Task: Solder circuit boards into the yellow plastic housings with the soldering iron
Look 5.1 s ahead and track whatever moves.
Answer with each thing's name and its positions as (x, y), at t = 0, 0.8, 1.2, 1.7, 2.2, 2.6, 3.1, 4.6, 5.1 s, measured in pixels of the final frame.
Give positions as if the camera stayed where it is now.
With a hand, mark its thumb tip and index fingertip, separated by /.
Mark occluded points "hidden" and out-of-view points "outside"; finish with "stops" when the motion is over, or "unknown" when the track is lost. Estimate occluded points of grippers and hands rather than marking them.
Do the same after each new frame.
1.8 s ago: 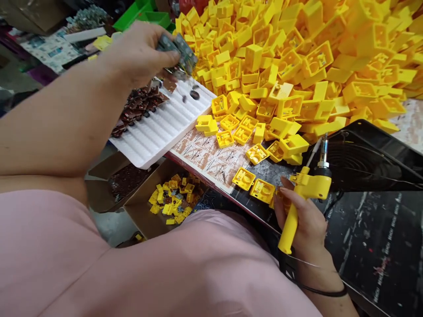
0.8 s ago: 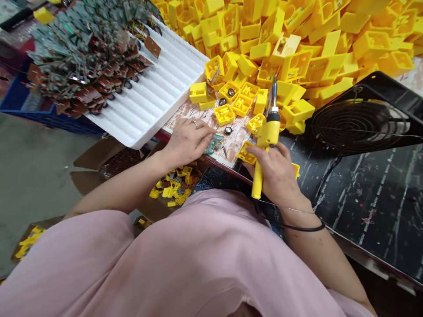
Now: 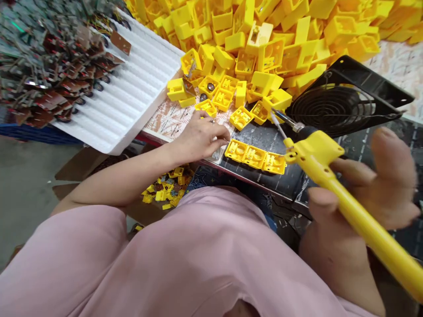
yellow soldering iron: (317, 154) (285, 171) (270, 168) (281, 168) (289, 144) (259, 130) (278, 128) (272, 176) (282, 152)
left hand: (225, 139)/(227, 142) (226, 140)/(225, 144) (229, 140)/(225, 146) (228, 140)/(225, 146) (226, 143)/(224, 142) (227, 140)/(225, 143) (225, 143)/(225, 143) (225, 146)/(222, 150) (225, 148)/(222, 149)
right hand: (309, 175)/(372, 138) (283, 180)/(306, 167) (263, 177)/(278, 184) (279, 179)/(288, 184) (258, 165)/(256, 155) (235, 155)/(233, 143) (244, 154)/(251, 141) (273, 187)/(278, 185) unknown

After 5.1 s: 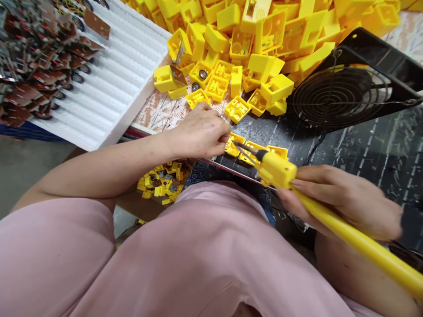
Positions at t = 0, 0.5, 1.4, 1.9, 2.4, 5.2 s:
yellow soldering iron: (282, 147) (295, 116) (254, 83) (249, 95) (375, 155) (285, 148)
yellow plastic housing: (237, 108) (237, 108) (246, 121) (236, 127) (235, 132) (235, 132)
small wired circuit board: hidden hidden (197, 132) (206, 143) (209, 147) (208, 147)
left hand: (221, 142)/(217, 144) (223, 144)/(220, 147) (194, 120)/(194, 123) (214, 115)/(214, 118) (222, 124)/(221, 129) (227, 120)/(226, 124)

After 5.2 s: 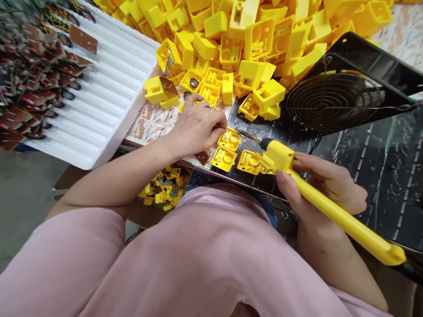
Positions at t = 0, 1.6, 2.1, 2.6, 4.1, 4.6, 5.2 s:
yellow soldering iron: (279, 158) hidden (275, 148) (281, 140) (296, 161) (303, 168) (261, 175)
yellow plastic housing: (190, 109) (190, 109) (194, 111) (225, 155) stops
small wired circuit board: (169, 62) (169, 62) (169, 62) hidden (203, 149) (204, 153) hidden
left hand: (221, 129)/(220, 132) (222, 170)/(243, 136) (184, 131)/(194, 115) (189, 80)/(180, 67) (204, 138)/(205, 142) (212, 142)/(214, 143) (216, 141)/(214, 148)

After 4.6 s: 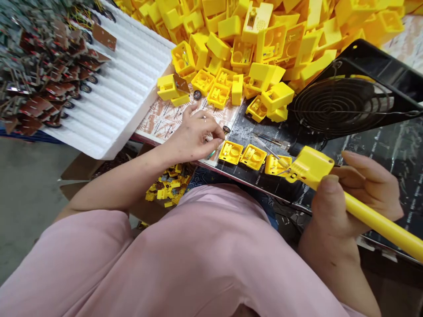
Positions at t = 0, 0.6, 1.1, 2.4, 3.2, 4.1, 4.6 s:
yellow soldering iron: (311, 168) (267, 173) (262, 171) (271, 173) (289, 169) (294, 174) (276, 179)
right hand: (316, 177)/(353, 161) (260, 181)/(274, 191) (257, 182)/(267, 192) (262, 184)/(278, 192) (282, 180)/(310, 162) (289, 182)/(323, 173) (274, 191)/(293, 186)

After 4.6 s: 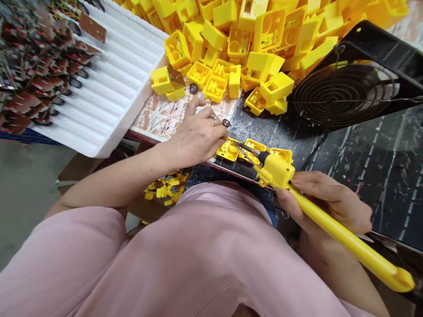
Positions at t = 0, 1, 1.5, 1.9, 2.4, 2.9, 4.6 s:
yellow soldering iron: (276, 173) (282, 170) (291, 165) (279, 171) (265, 178) (277, 185) (336, 153)
yellow plastic housing: (229, 150) (229, 150) (229, 150) (229, 150) (229, 150) (229, 150) (174, 168)
left hand: (224, 135)/(222, 143) (229, 134)/(218, 144) (196, 135)/(200, 135) (220, 142)/(220, 148) (219, 145)/(216, 150) (220, 144)/(216, 149) (190, 166)/(200, 150)
right hand: (274, 185)/(294, 179) (280, 183)/(293, 176) (284, 176)/(320, 162) unknown

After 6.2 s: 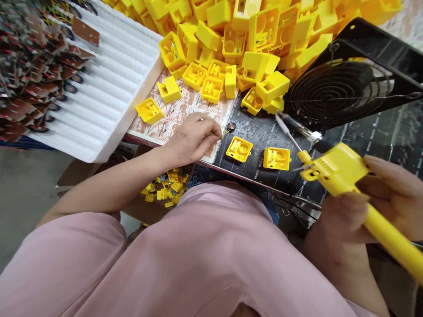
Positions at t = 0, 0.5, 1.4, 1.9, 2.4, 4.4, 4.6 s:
yellow soldering iron: (338, 170) (292, 176) (298, 170) (291, 174) (285, 183) (309, 143) (301, 143)
yellow plastic housing: (149, 111) (149, 111) (149, 111) (149, 111) (149, 111) hidden (169, 116)
left hand: (219, 137)/(220, 141) (231, 138)/(230, 142) (235, 134)/(230, 139) (223, 138)/(221, 140) (229, 144)/(225, 148) unknown
right hand: (334, 196)/(371, 152) (284, 187)/(310, 175) (291, 185)/(309, 174) (284, 187)/(303, 186) (283, 192)/(295, 195) (281, 164)/(279, 157) (271, 164)/(275, 156)

